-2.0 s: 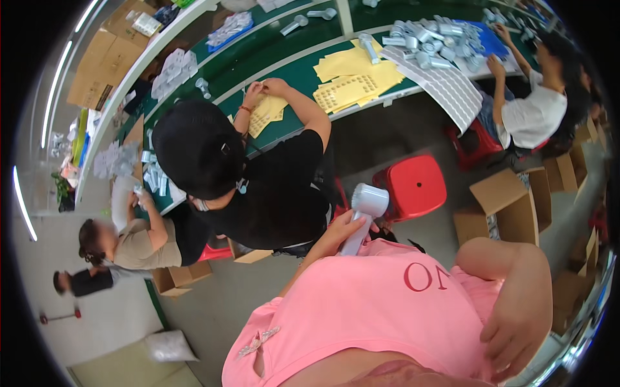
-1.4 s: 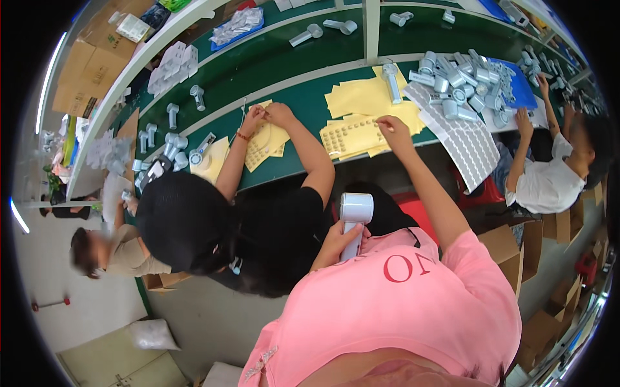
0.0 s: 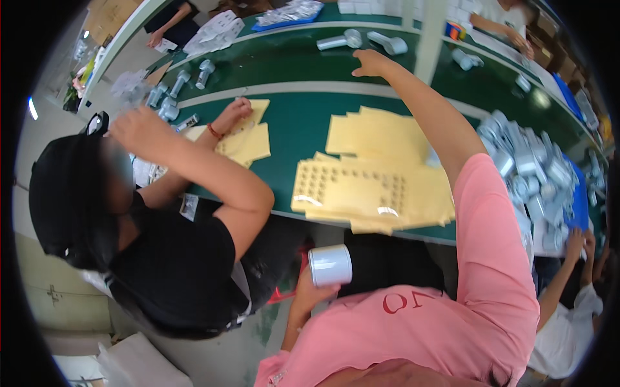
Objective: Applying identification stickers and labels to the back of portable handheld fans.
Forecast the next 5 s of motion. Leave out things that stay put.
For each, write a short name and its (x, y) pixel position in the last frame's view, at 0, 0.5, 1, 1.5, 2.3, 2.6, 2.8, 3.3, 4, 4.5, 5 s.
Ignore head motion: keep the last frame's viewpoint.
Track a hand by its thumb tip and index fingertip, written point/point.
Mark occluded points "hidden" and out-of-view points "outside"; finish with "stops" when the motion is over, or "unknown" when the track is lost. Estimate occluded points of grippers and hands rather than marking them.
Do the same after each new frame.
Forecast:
light blue handheld fan: (329, 271) (289, 234) (283, 249) (300, 255) (347, 226) (342, 215) (351, 213) (347, 219) (359, 172) (349, 216) (340, 194)
light blue handheld fan: (341, 41) (339, 39) (366, 49) (399, 142) (404, 140) stops
light blue handheld fan: (388, 43) (388, 43) (361, 31) (395, 113) (406, 115) stops
left hand: (337, 286)/(332, 260) (301, 217)/(319, 226) (287, 241)/(312, 245) (294, 272)/(320, 261) (356, 226)/(356, 218) (354, 223)/(341, 205) (358, 219)/(343, 198) (363, 228)/(354, 206) (354, 157)/(374, 162) (359, 215)/(361, 209) (337, 183)/(354, 186)
right hand: (354, 76)/(350, 54) (336, 41)/(339, 31) (358, 49)/(368, 38) (390, 153)/(399, 129) (403, 218)/(403, 196) (401, 215)/(405, 197) (400, 216)/(408, 197) (483, 262)/(489, 249) (475, 250)/(477, 239) (486, 235)/(488, 226) (410, 185)/(411, 182)

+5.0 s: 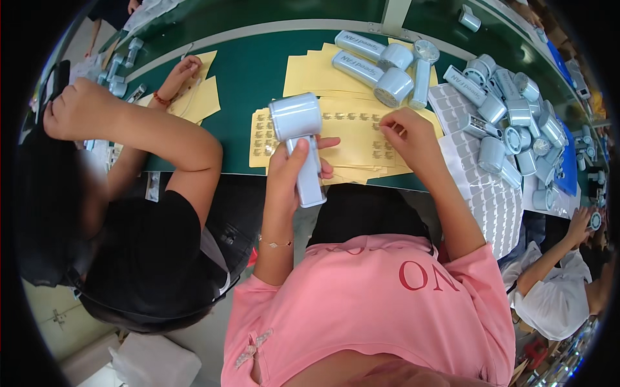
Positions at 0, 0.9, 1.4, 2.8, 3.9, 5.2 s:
light blue handheld fan: (301, 145) (292, 151) (289, 162) (290, 145) (325, 186) (326, 195)
small white sticker applicator: hidden hidden hidden hidden (352, 14) outside
left hand: (296, 133)/(318, 133) (308, 168)/(291, 150) (303, 181)/(289, 156) (297, 143)/(301, 135) (329, 178)/(348, 172) (330, 185)/(347, 190)
right hand: (385, 129)/(386, 125) (224, 61)/(228, 61) (173, 78)/(170, 74) (377, 151)/(371, 144) (381, 13)/outside outside

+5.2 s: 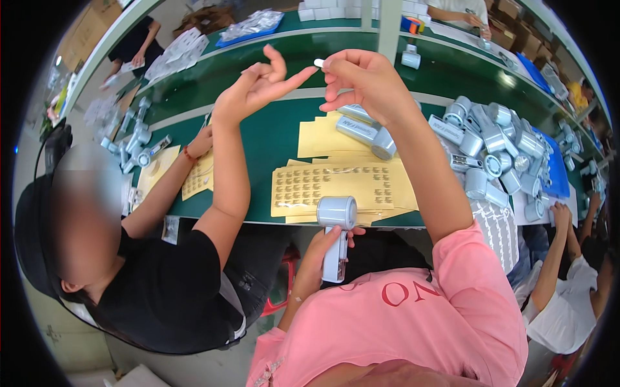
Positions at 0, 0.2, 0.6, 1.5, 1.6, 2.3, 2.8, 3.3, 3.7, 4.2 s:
light blue handheld fan: (336, 235) (333, 219) (342, 188) (362, 182) (363, 183) (353, 170) (351, 181) (367, 192) (376, 192) (374, 194)
small white sticker applicator: (320, 63) (399, 118) (404, 202) hidden hidden (406, 203) (404, 205) (400, 215) (389, 229) (385, 236)
small clear printed sticker: hidden hidden hidden hidden hidden hidden hidden (394, 218) (383, 234) (380, 240)
left hand: (339, 225)/(354, 230) (325, 209)/(348, 216) (344, 176)/(349, 179) (376, 186)/(360, 182) (374, 186)/(359, 182) (342, 159)/(354, 164) (347, 167)/(350, 178) (344, 171)/(373, 186) (358, 170)/(378, 180) (355, 170)/(382, 181)
right hand: (330, 59)/(325, 65) (404, 123)/(402, 124) (405, 201)/(406, 204) (382, 191)/(387, 189) (383, 191)/(387, 189) (412, 201)/(410, 198) (409, 205)/(405, 200) (408, 211)/(405, 207) (396, 227)/(396, 224) (391, 236)/(392, 230)

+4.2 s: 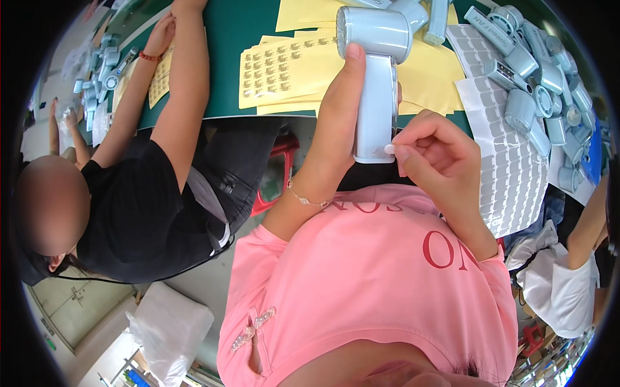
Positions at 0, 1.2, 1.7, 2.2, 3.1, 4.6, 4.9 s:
light blue handheld fan: (375, 82) (346, 69) (243, 1) (146, 19) stops
light blue handheld fan: (403, 12) (403, 12) (403, 12) (394, 6) (334, 49) (342, 69) (345, 71)
small white sticker applicator: (389, 149) (430, 98) (423, 122) (418, 92) (379, 75) (366, 134) (363, 135)
small clear printed sticker: (382, 153) (357, 139) (245, 24) (237, 32) hidden hidden hidden
left hand: (347, 45)/(393, 67) (317, 36)/(368, 54) outside/(238, 3) (358, 14)/outside (358, 62)/(321, 58) (296, 44)/(376, 52) (298, 47)/(374, 53)
right hand: (399, 152)/(401, 143) (428, 109)/(428, 103) (431, 125)/(426, 115) (424, 96)/(421, 88) (383, 77)/(384, 74) (375, 136)/(372, 124) (373, 137)/(370, 125)

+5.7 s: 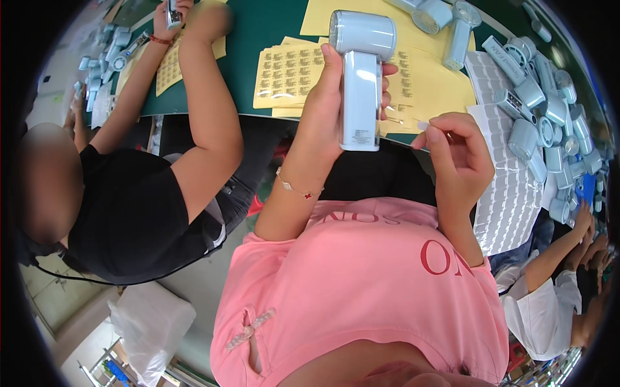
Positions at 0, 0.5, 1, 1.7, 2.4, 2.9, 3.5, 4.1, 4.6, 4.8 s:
light blue handheld fan: (361, 75) (247, 9) (238, 7) stops
light blue handheld fan: (422, 12) (422, 12) (422, 12) (386, 47) (396, 63) (377, 39) (391, 61) (388, 65) (382, 55) (381, 56)
small white sticker applicator: (423, 126) (445, 133) (463, 143) (414, 96) (412, 105) (422, 136) (398, 123) (394, 123) (390, 110) (389, 115)
small clear printed sticker: hidden hidden hidden hidden hidden (413, 138) (389, 126) (385, 126) (383, 113) (381, 118)
left hand: (318, 41)/(386, 64) outside/(237, 11) outside (394, 41)/(382, 56) (399, 62)/(381, 72) (354, 23)/(396, 47) (356, 39)/(413, 58) (353, 44)/(410, 62) (346, 37)/(401, 52) (351, 42)/(395, 51)
right hand: (434, 126)/(434, 118) (452, 134)/(447, 127) (468, 147)/(466, 138) (420, 98)/(419, 94) (416, 112)/(416, 103) (429, 138)/(428, 130) (408, 124)/(405, 112) (402, 125)/(402, 116) (400, 114)/(401, 106) (397, 116)/(400, 106)

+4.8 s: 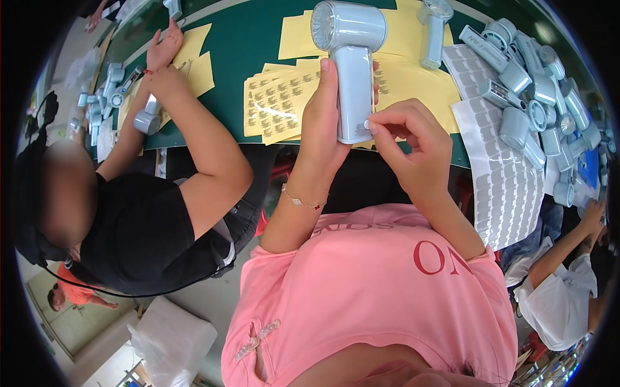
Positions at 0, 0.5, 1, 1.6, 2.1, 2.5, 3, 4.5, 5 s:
light blue handheld fan: (353, 68) (358, 78) (237, 8) (231, 18) (226, 27) stops
light blue handheld fan: hidden hidden hidden outside outside (387, 34) (343, 59) (380, 78) (348, 58)
small white sticker applicator: (368, 125) (402, 172) (426, 114) (440, 86) (455, 50) (469, 11) (402, 89) hidden (416, 131)
left hand: (321, 60)/(368, 59) (326, 63)/(384, 74) (254, 12)/(229, 26) outside outside (341, 56)/(379, 58) (333, 43)/(352, 56) (389, 78)/(365, 78) (335, 45)/(363, 56)
right hand: (377, 125)/(378, 115) (400, 162)/(402, 159) (435, 112)/(430, 108) (482, 135)/(480, 136) (519, 35)/(510, 25) (424, 13)/(422, 8) (406, 88)/(405, 85) (395, 91)/(395, 88) (422, 130)/(419, 123)

